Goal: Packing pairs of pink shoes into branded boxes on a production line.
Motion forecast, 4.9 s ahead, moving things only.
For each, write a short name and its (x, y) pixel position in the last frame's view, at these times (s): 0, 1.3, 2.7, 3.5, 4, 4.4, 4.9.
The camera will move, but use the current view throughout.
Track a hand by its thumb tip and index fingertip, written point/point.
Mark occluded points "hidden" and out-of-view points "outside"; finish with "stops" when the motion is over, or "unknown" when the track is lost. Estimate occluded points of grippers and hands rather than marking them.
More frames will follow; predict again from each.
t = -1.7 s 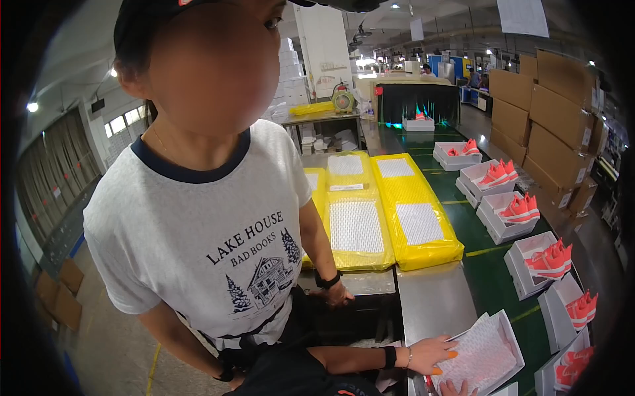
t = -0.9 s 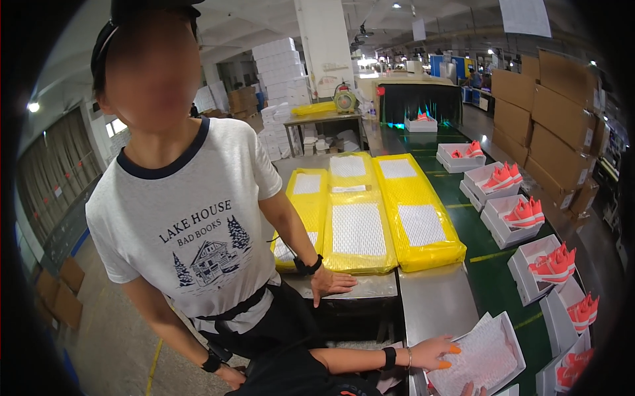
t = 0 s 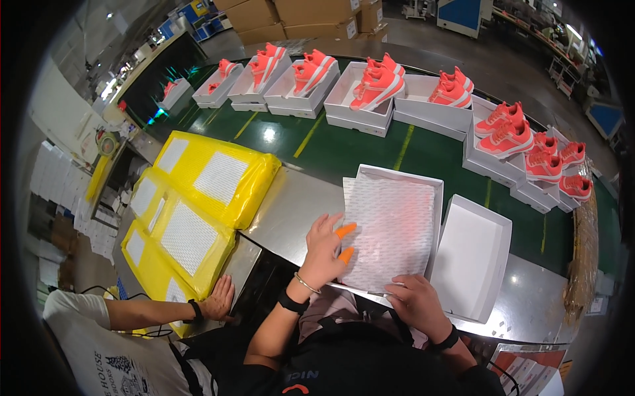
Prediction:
white shoe box: (392, 236) (367, 247) (383, 244) (382, 242) (385, 247) (387, 248) (391, 252)
white GEOX box lid: (470, 257) (474, 185) (390, 231) (385, 231) (388, 225) (395, 203) (400, 207)
left hand: (349, 250)/(352, 225) (377, 210)/(388, 182) (352, 252)/(342, 234) (350, 254)/(341, 234) (324, 244)/(341, 241) (324, 210)/(345, 203) (330, 213)/(350, 206)
right hand: (395, 297)/(391, 290) (536, 268)/(545, 239) (405, 235)/(417, 210) (423, 266)/(427, 249) (438, 264)/(427, 253) (466, 236)/(442, 222) (468, 240)/(447, 225)

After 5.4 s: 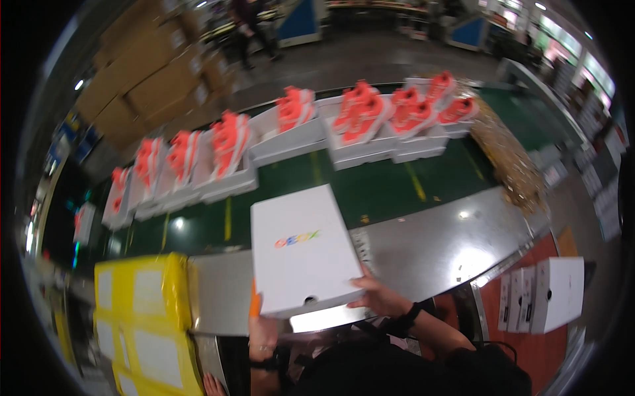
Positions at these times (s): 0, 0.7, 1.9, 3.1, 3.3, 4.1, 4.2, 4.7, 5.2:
white shoe box: (306, 272) (410, 245) hidden hidden hidden hidden hidden hidden hidden
white GEOX box lid: (302, 247) (418, 210) hidden hidden hidden hidden hidden hidden hidden
white shoe box: (288, 134) (288, 134) (288, 136) (287, 263) (286, 269) (292, 275) (291, 272) (298, 287) (293, 261)
pink sneaker: (292, 115) (292, 115) (292, 115) (315, 263) (312, 270) (296, 292) (299, 288) (277, 298) (469, 214)
pink sneaker: (299, 100) (299, 100) (299, 100) (293, 230) (293, 236) (286, 226) (286, 225) (260, 238) (449, 216)
left hand: (258, 294)/(262, 278) (295, 312)/(273, 293) (283, 165)/(274, 154) (323, 313)/(322, 289) (339, 320)/(323, 296) (283, 249)/(273, 232) (290, 253)/(279, 232) (298, 328)/(292, 325) (316, 332)/(317, 328)
right hand: (353, 282)/(351, 261) (461, 267)/(447, 257) (390, 279)/(390, 232) (325, 233)/(318, 225) (316, 240)/(307, 238) (303, 247)/(289, 243) (306, 239)/(293, 235) (309, 227)/(288, 221) (474, 234)/(479, 225)

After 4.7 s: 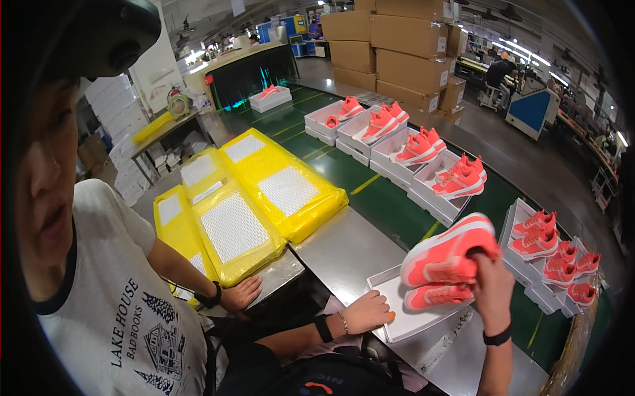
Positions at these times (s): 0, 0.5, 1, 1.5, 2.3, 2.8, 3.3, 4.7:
white shoe box: (417, 302) (445, 282) (370, 246) (413, 284) (404, 275) (411, 285) (422, 271) (417, 283)
white GEOX box lid: hidden hidden (431, 300) (466, 320) (475, 310) stops
pink sneaker: (439, 295) (532, 358) (513, 353) stops
pink sneaker: (449, 252) (517, 352) (500, 354) stops
white tissue paper sheet: hidden hidden hidden hidden hidden (228, 224) (232, 223) (372, 259)
left hand: (382, 326)/(383, 320) (402, 338)/(407, 337) (347, 301)/(346, 300) (386, 330)/(398, 322) (375, 295)/(377, 288) (254, 226)/(243, 219) (249, 227)/(241, 222) (350, 241)/(350, 231)
right hand: (482, 275)/(478, 260) (512, 381)/(520, 378) (482, 362)/(502, 352) (424, 358)/(423, 351) (369, 336)/(386, 315) (407, 347)/(408, 342) (420, 329)/(422, 321) (441, 312)/(453, 296)

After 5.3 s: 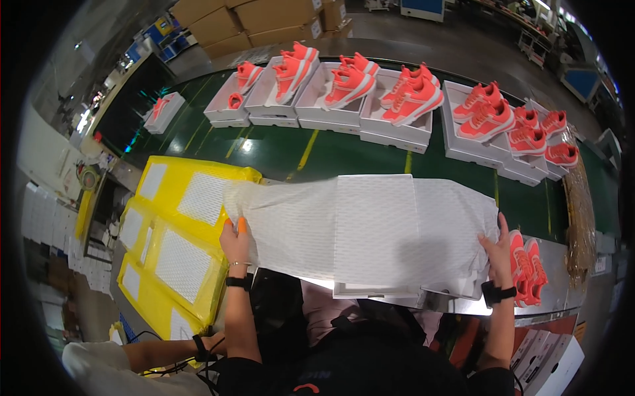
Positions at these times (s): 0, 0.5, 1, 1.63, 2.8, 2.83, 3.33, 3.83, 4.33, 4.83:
pink sneaker: (535, 271) (535, 271) (532, 270) (379, 243) (378, 285) stops
pink sneaker: (519, 267) (519, 267) (519, 267) (519, 267) (519, 267) (519, 267) (517, 265) (533, 254) (420, 214) (406, 234)
white tissue paper sheet: (365, 233) (366, 238) (361, 237) (343, 233) (355, 242) (375, 246) (402, 238) (412, 238) (437, 255) (420, 236)
left hand: (243, 220)/(238, 220) (251, 231)/(249, 233) (246, 235)/(243, 234) (248, 234)/(247, 231) (342, 267)/(336, 234) (369, 266)/(353, 229) (402, 271)/(400, 232) (414, 253)/(415, 224) (398, 229)/(385, 210) (397, 231)/(388, 222)
right hand: (481, 238)/(495, 215) (507, 241)/(524, 215) (528, 276)/(541, 258) (384, 236)/(385, 226) (439, 264)/(426, 241) (449, 258)/(437, 239) (509, 291)/(524, 275) (525, 285)/(534, 285) (446, 292)/(473, 254) (448, 273)/(445, 251)

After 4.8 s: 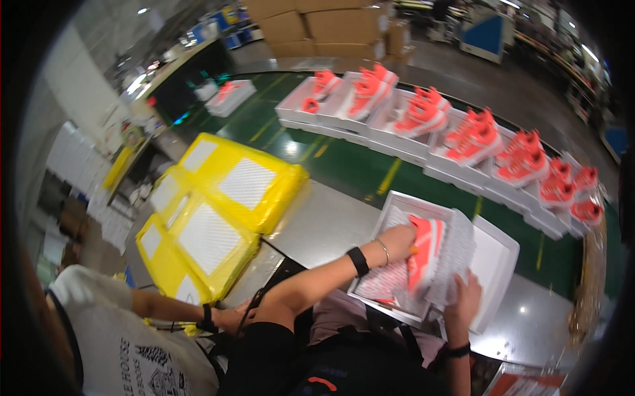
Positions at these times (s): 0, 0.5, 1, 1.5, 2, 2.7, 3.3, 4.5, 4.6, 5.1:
white GEOX box lid: (490, 272) (490, 272) (490, 272) (490, 272) (490, 272) (490, 272) (490, 272) (476, 273) (493, 247) (463, 251)
white tissue paper sheet: (437, 259) (411, 247) (406, 248) (408, 244) (410, 243) (408, 243) (410, 242) (410, 246) (410, 244) (396, 233)
left hand: (416, 250)/(410, 240) (371, 240)/(370, 224) (417, 257)/(436, 214) (391, 280)/(396, 245) (386, 277)/(390, 263) (385, 274)/(389, 264) (387, 272)/(390, 264) (388, 278)/(393, 264) (384, 274)/(389, 258) (429, 274)/(423, 232)
right hand: (453, 301)/(455, 278) (399, 280)/(395, 269) (390, 309)/(395, 289) (393, 305)/(397, 289) (393, 303)/(396, 289) (394, 300)/(395, 287) (395, 299)/(398, 286) (453, 293)/(452, 287) (492, 292)/(493, 284) (476, 324)/(472, 292)

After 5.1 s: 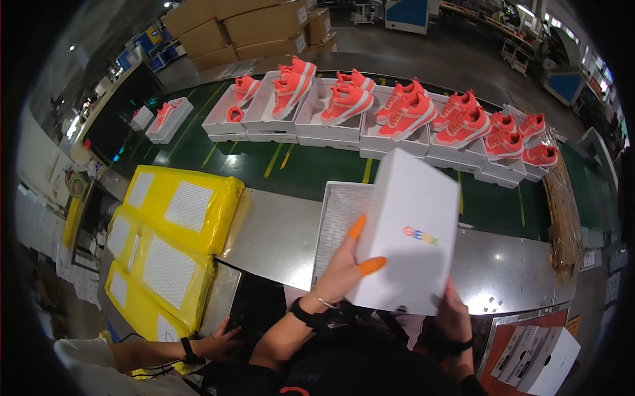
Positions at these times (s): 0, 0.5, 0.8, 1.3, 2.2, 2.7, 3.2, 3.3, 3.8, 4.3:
white shoe box: (345, 238) (359, 247) (357, 247) (369, 245) (436, 265) (574, 348) (565, 360) hidden hidden hidden
white GEOX box lid: (409, 236) (358, 236) (357, 237) (373, 210) (472, 234) hidden hidden hidden hidden hidden
white shoe box: (332, 117) (332, 117) (332, 117) (332, 117) (332, 117) (332, 117) (332, 117) (332, 117) (337, 117) (317, 199)
pair of pink sneakers: (348, 97) (348, 97) (348, 97) (348, 97) (348, 97) (348, 97) (348, 97) (348, 97) (348, 97) (342, 172)
left hand: (384, 261)/(368, 218) (322, 259)/(315, 242) (321, 255)/(322, 244) (320, 220)/(333, 212) (339, 246)/(360, 245) (384, 280)/(391, 278) (382, 255)/(384, 246) (371, 216)/(367, 194) (341, 153)/(343, 138) (334, 251)/(339, 248)
right hand: (450, 299)/(438, 266) (386, 259)/(398, 235) (389, 260)/(395, 242) (426, 225)/(404, 214) (469, 268)/(461, 246) unknown

